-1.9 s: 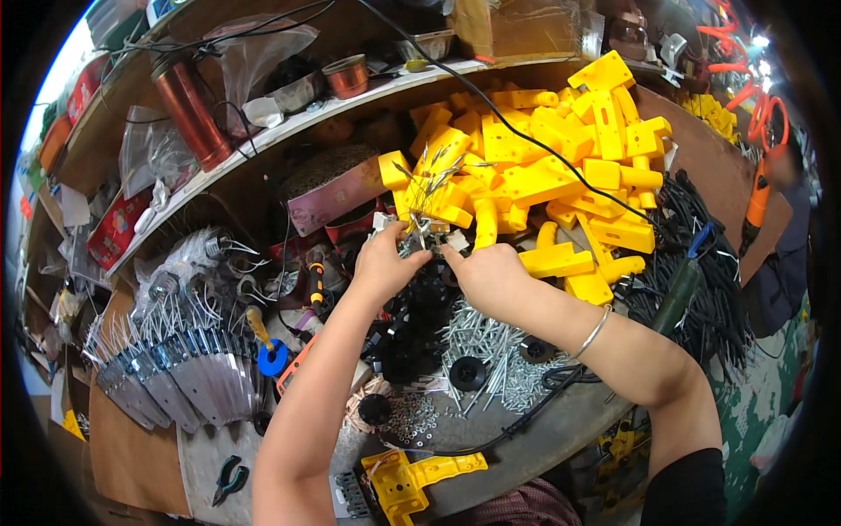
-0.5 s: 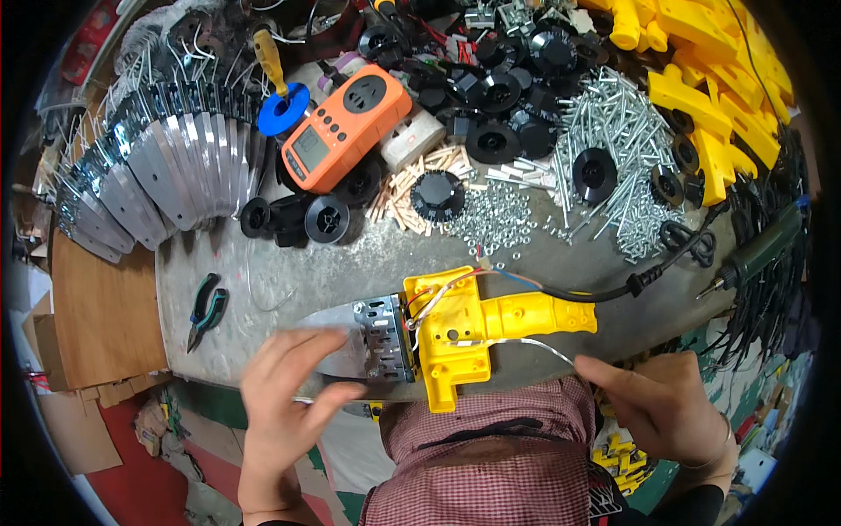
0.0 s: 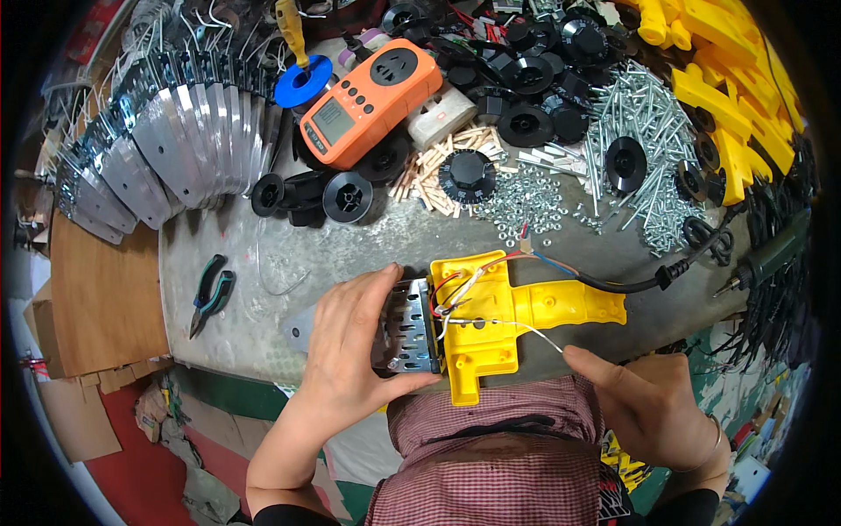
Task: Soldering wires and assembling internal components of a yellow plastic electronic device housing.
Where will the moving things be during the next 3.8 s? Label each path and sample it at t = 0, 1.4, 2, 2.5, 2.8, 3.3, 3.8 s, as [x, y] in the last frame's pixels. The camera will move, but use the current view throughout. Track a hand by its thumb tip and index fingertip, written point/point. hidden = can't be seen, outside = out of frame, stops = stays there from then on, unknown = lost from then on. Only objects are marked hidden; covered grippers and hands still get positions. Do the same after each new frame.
yellow plastic housing with metal heating plate and wiring: [457, 326] [453, 325] [452, 326] [451, 316] [456, 314] [454, 308] [457, 319]
left hand: [433, 382]/[392, 267] [409, 390]/[361, 312] [442, 375]/[417, 269] [438, 326]/[441, 248] [428, 314]/[437, 246] [435, 322]/[425, 246] [437, 409]/[438, 375]
right hand: [599, 398]/[576, 345] [538, 380]/[499, 344] [514, 371]/[483, 335] [512, 364]/[483, 325] [493, 417]/[474, 349] [449, 464]/[462, 384] [455, 467]/[470, 378]

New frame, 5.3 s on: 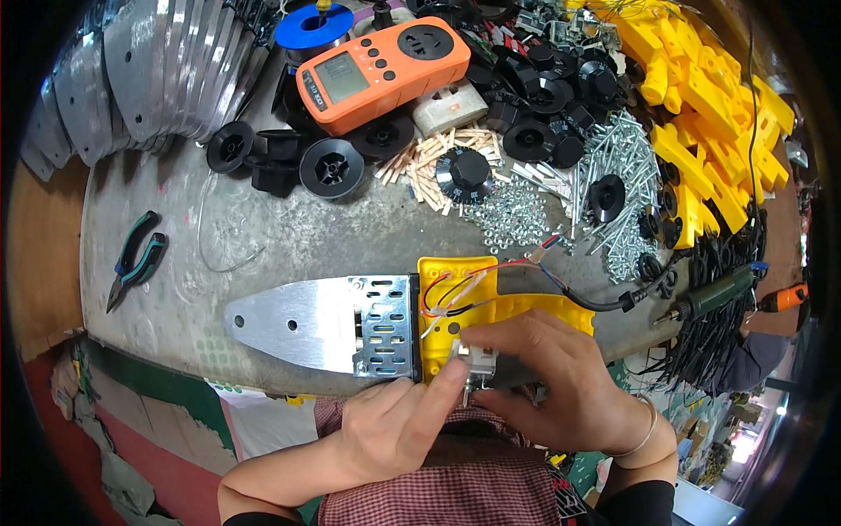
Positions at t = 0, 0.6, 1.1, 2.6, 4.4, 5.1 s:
small metal thermostat switch: [476, 362] [460, 352] stops
thin strand of solder wire: [208, 263] [208, 263] [208, 263] [186, 231] [62, 348] [370, 321]
left hand: [444, 393]/[452, 357] [440, 417]/[476, 384] [436, 412]/[475, 378] [190, 244]/[182, 244] unknown
right hand: [487, 401]/[472, 332] [484, 381]/[462, 338] [481, 377]/[461, 347] outside outside unknown

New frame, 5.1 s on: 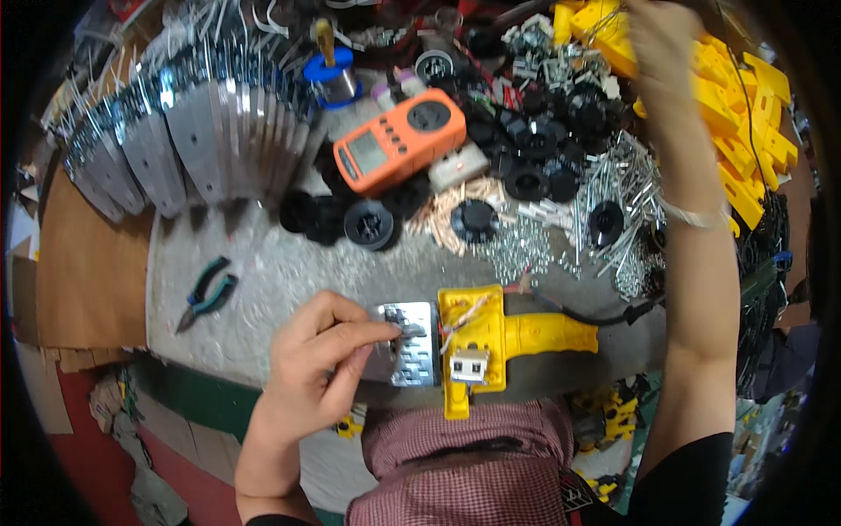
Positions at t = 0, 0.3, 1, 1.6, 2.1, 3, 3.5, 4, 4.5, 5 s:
black and orange soldering iron: hidden [646, 303] [581, 311] [582, 310] [583, 307] [581, 300] [584, 296] [584, 296] [587, 298] [597, 299]
thin strand of solder wire: [394, 338] [271, 356] [263, 354] [269, 353] [270, 351] [277, 353] [245, 261] stops
left hand: [363, 345]/[388, 330] [397, 356]/[412, 343] [400, 355]/[407, 343] [411, 353]/[420, 340] [421, 354]/[430, 338] [429, 355]/[436, 340] [455, 332]/[465, 329] [452, 343]/[458, 316] [459, 345]/[464, 324] [456, 347]/[466, 324]
right hand: outside [730, 247]/[698, 264] [644, 255]/[624, 272] [645, 257]/[624, 274] [644, 254]/[624, 272] [637, 243]/[619, 265] [636, 246]/[623, 259] [635, 251]/[620, 256] [639, 255]/[622, 260] [653, 256]/[638, 261]

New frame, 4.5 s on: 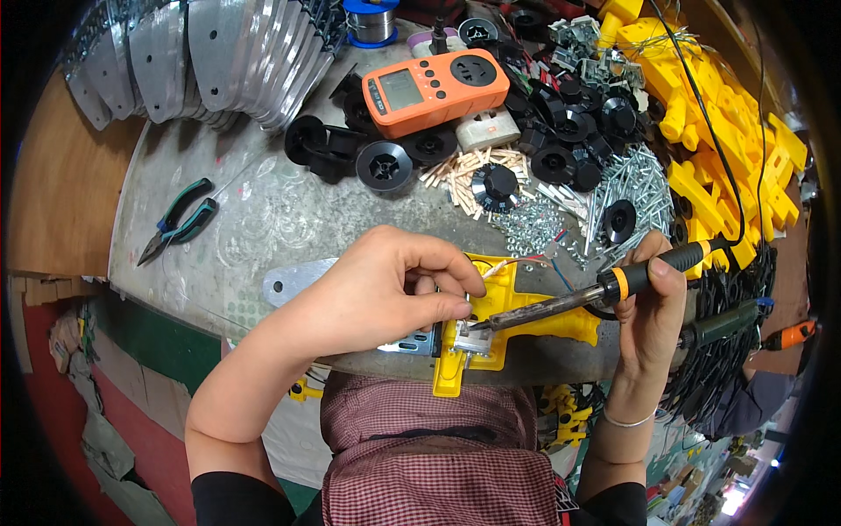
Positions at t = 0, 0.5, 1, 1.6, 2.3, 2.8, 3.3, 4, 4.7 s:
black and orange soldering iron: [606, 287] [616, 289] [647, 301] [616, 287] [606, 283] stops
thin strand of solder wire: [236, 179] [236, 179] [203, 312] [226, 306] [239, 287] [237, 287] [228, 302] stops
left hand: [466, 314]/[474, 292] [461, 315]/[475, 292] [333, 366]/[334, 345] [364, 346]/[372, 335] [412, 314]/[429, 303] [422, 317]/[437, 306] [453, 319]/[479, 289] [465, 311]/[479, 279] [460, 308]/[469, 287]
right hand: [657, 257]/[638, 259] [670, 261]/[653, 263] [699, 273]/[681, 274] [670, 258]/[652, 259] [659, 253]/[641, 257] stops

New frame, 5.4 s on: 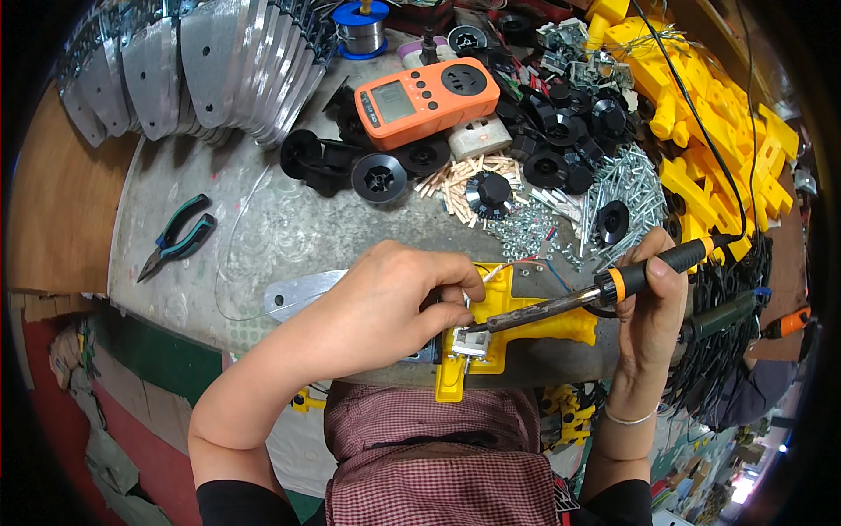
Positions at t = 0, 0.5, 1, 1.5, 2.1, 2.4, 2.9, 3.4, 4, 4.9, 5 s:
black and orange soldering iron: [603, 288] [621, 298] [627, 299] [626, 304] [631, 309] [632, 311] [633, 311] [625, 308] [617, 296] [621, 302] [621, 302]
thin strand of solder wire: [229, 316] [229, 316] [229, 316] [229, 316] [229, 316] [229, 316] [229, 316] [277, 303] [351, 316] [365, 315] [367, 315]
left hand: [461, 316]/[470, 292] [458, 317]/[471, 294] [459, 317]/[469, 294] [460, 322]/[470, 298] [459, 324]/[473, 297] [458, 324]/[475, 297] [458, 330]/[473, 297] [275, 304]/[275, 279] [289, 312]/[311, 292] [305, 318]/[336, 293] [313, 312]/[341, 294]
right hand: [656, 255]/[639, 262] [676, 264]/[661, 270] [680, 268]/[665, 273] [678, 272]/[664, 274] [684, 278]/[669, 280] [686, 280]/[670, 281] [688, 281]/[670, 280] [681, 282]/[663, 281] [668, 271]/[650, 271] [672, 277]/[656, 274] unknown

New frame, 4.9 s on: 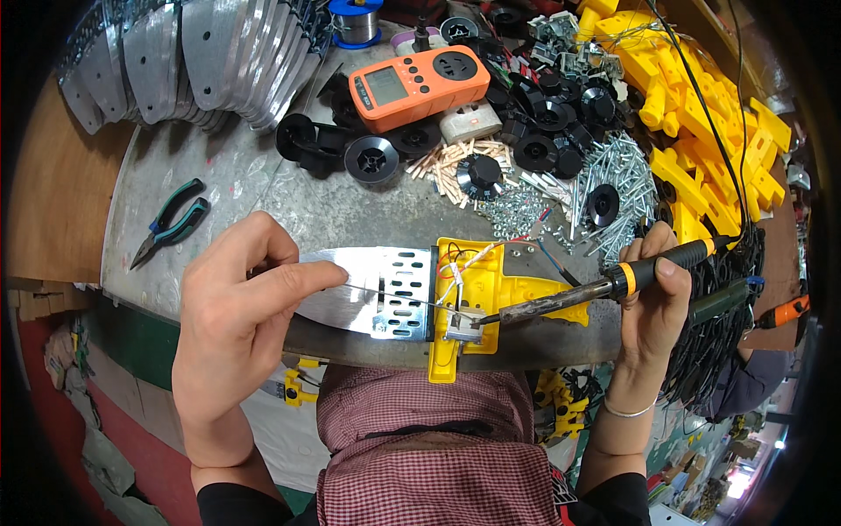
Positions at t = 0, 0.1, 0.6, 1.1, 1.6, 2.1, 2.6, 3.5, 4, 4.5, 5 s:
black and orange soldering iron: [614, 281] [614, 282] [614, 282] [605, 278] [607, 276] [605, 272] [612, 279] [624, 283] [659, 264] outside [519, 2]
thin strand of solder wire: [357, 288] [359, 288] [364, 289] [249, 214] [219, 251] [219, 251] [219, 251] [219, 251] [219, 251] hidden hidden
left hand: [298, 294]/[329, 268] [306, 289]/[334, 268] [310, 298]/[341, 272] [267, 227]/[269, 189] [509, 275]/[514, 262] [473, 310]/[493, 281] [474, 305]/[490, 276] [472, 306]/[487, 278] [474, 305]/[487, 279] [470, 303]/[481, 280] [466, 308]/[476, 285]

